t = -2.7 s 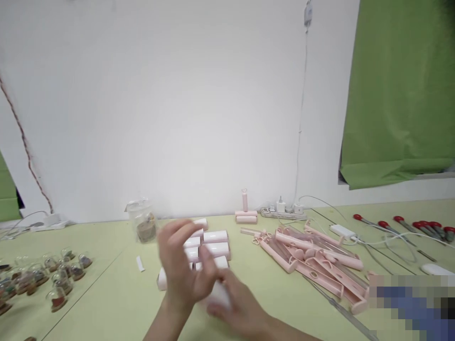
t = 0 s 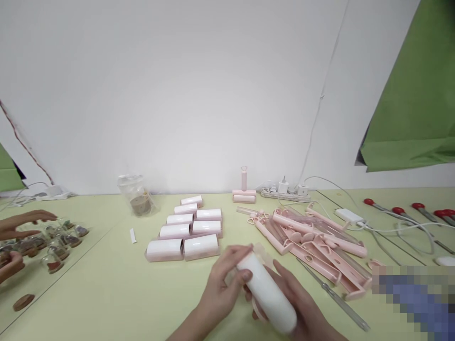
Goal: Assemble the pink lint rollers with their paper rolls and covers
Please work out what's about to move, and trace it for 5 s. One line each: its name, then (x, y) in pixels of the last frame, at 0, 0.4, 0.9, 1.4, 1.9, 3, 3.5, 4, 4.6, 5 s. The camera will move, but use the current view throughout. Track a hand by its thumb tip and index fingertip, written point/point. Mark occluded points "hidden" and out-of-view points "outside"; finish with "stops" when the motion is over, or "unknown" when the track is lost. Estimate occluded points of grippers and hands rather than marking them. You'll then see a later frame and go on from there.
white paper roll: (267, 292) (255, 273) (254, 269) (266, 296) (251, 294) (232, 243) (255, 244) (235, 269) (250, 312) (252, 322)
pink roller frame: hidden hidden hidden hidden hidden (282, 235) (270, 246) (253, 272) (271, 316) (276, 327)
round pink end cap: (245, 256) (246, 269) (241, 265) (266, 305) (248, 328) (236, 260) (262, 269) hidden hidden hidden
left hand: (247, 270)/(252, 249) (251, 287)/(257, 260) (247, 282)/(232, 249) (265, 311)/(273, 292) (256, 264)/(250, 247) (235, 226)/(229, 225) (266, 228)/(245, 214) (261, 291)/(252, 251) outside/(263, 319) outside/(269, 336)
right hand: (270, 260)/(253, 276) (287, 255)/(265, 245) (289, 252)/(269, 241) (274, 319)/(263, 244) outside/(250, 243) (269, 207)/(260, 215) (265, 222)/(254, 222) (249, 253)/(241, 258) (280, 321)/(278, 321) outside

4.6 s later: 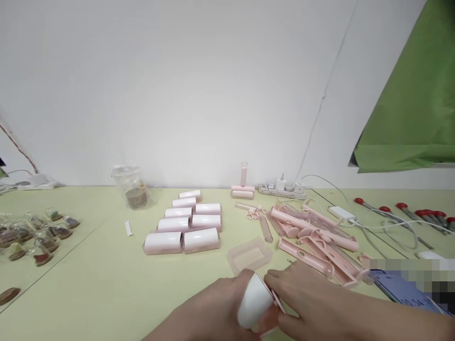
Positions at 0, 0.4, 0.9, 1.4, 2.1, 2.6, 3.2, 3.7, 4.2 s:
white paper roll: (254, 301) (256, 310) (252, 304) (265, 284) (242, 287) (257, 288) (256, 285) (255, 289) (251, 286)
translucent pink roller cover: (250, 257) (250, 257) (250, 257) (246, 272) (242, 293) (257, 295) (256, 294) (255, 298) (251, 295)
pink roller frame: (274, 305) (279, 315) (273, 308) (283, 282) (242, 272) (256, 273) (256, 273) (254, 276) (249, 272)
translucent pink handle tube: (265, 228) (265, 228) (265, 228) (265, 228) (265, 228) (264, 237) (263, 253) (255, 266) hidden
left hand: (255, 340)/(267, 308) outside/(274, 323) (257, 338)/(273, 297) (274, 318)/(248, 238) (239, 302)/(233, 266) (238, 281)/(241, 264) (243, 295)/(234, 265) (245, 300)/(234, 268) (245, 306)/(234, 270)
right hand: (282, 310)/(280, 309) (295, 331)/(292, 332) outside/(279, 310) (284, 265)/(273, 254) (240, 278)/(233, 269) (254, 220)/(265, 219) (267, 254)/(259, 250) (259, 269)/(263, 277) unknown

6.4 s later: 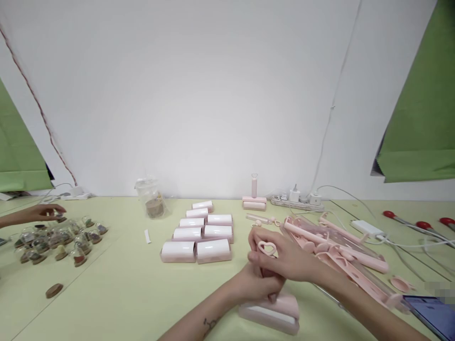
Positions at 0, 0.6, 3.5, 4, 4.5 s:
white paper roll: (270, 314) (271, 311) (230, 203) stops
translucent pink roller cover: (270, 321) (270, 316) (229, 205) stops
pink roller frame: (276, 304) (277, 301) (230, 198) stops
translucent pink handle tube: (268, 273) (271, 277) (229, 187) stops
pink heart-shaped handle cap: (268, 250) (271, 254) (229, 175) stops
right hand: (255, 257)/(264, 260) (258, 261)/(251, 280) (232, 181)/(232, 178) (288, 223)/(285, 221) (218, 263)/(217, 239)

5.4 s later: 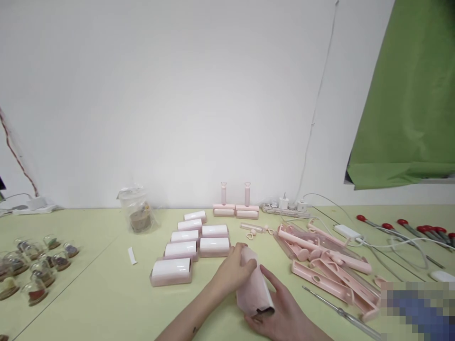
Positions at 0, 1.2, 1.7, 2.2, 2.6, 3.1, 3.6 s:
white paper roll: (255, 282) (281, 269) (277, 280) (276, 284) (277, 285) (264, 264) (280, 278)
translucent pink roller cover: (247, 297) (257, 262) (259, 273) stops
round pink end cap: hidden (268, 255) (248, 249) (260, 251) (261, 250) (253, 242) (269, 261)
round pink end cap: hidden (274, 287) (273, 303) (272, 305) (272, 306) (285, 286) hidden
left hand: (252, 258)/(248, 245) (268, 261)/(265, 245) (249, 242)/(248, 240) (260, 249)/(265, 245) (266, 256)/(266, 247) (256, 252)/(257, 243) (277, 284)/(279, 270)
right hand: (260, 265)/(249, 283) (282, 248)/(269, 252) (274, 258)/(256, 256) (270, 262)/(261, 276) (272, 260)/(263, 279) (274, 261)/(275, 258) (278, 261)/(275, 257)

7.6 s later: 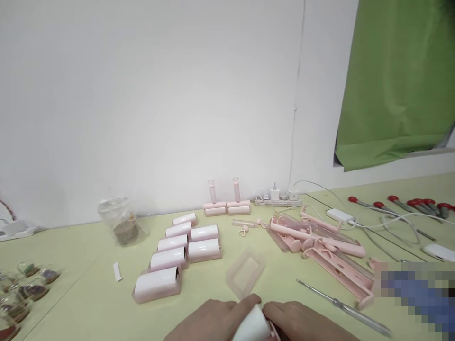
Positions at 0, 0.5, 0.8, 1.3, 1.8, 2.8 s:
white paper roll: (252, 327) (248, 332) (247, 301) (257, 272) (258, 316) (259, 314)
translucent pink roller cover: (245, 273) (245, 273) (245, 273) (256, 289) (259, 323) (259, 322)
pink roller frame: (272, 332) (265, 340) (264, 300) (257, 257) (255, 299) (258, 299)
translucent pink handle tube: (242, 224) (242, 224) (242, 224) (242, 224) (242, 224) (258, 272)
left hand: outside/(259, 317) outside/(258, 310) (258, 329)/(256, 272) (247, 305)/(229, 259) (246, 333)/(237, 277) (243, 329)/(239, 289)
right hand: (272, 339)/outside outside/(277, 334) (268, 322)/(258, 296) (262, 261)/(257, 251) (247, 270)/(249, 275) (253, 264)/(253, 256)

